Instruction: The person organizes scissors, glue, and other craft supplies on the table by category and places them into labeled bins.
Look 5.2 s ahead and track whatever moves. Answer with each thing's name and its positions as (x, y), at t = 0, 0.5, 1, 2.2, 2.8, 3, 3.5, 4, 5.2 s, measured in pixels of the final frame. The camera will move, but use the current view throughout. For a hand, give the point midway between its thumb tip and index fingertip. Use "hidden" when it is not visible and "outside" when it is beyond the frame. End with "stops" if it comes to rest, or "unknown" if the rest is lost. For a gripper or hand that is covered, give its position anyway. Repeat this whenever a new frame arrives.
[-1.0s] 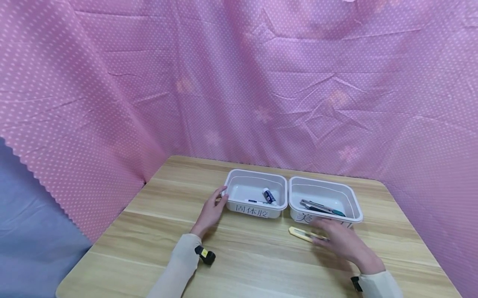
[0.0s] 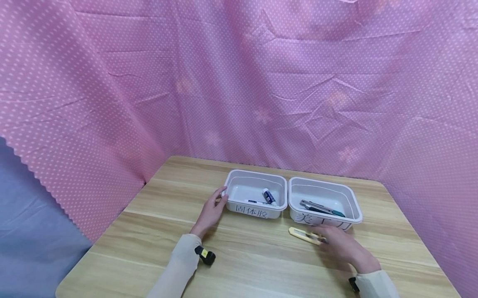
yellow utility knife: (311, 239) (311, 239) (308, 238) (300, 224) (302, 213) (303, 211) (307, 202) (312, 197) (319, 201)
right hand: (309, 237) (309, 241) (306, 237) (301, 225) (303, 214) (304, 212) (308, 205) (314, 199) (321, 203)

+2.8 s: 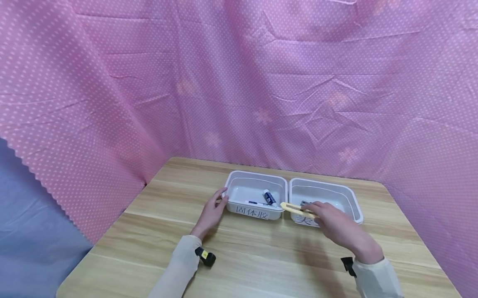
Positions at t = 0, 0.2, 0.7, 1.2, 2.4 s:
yellow utility knife: (303, 213) (304, 211) (308, 202) (313, 197) (320, 201)
right hand: (304, 214) (305, 212) (309, 205) (315, 199) (322, 203)

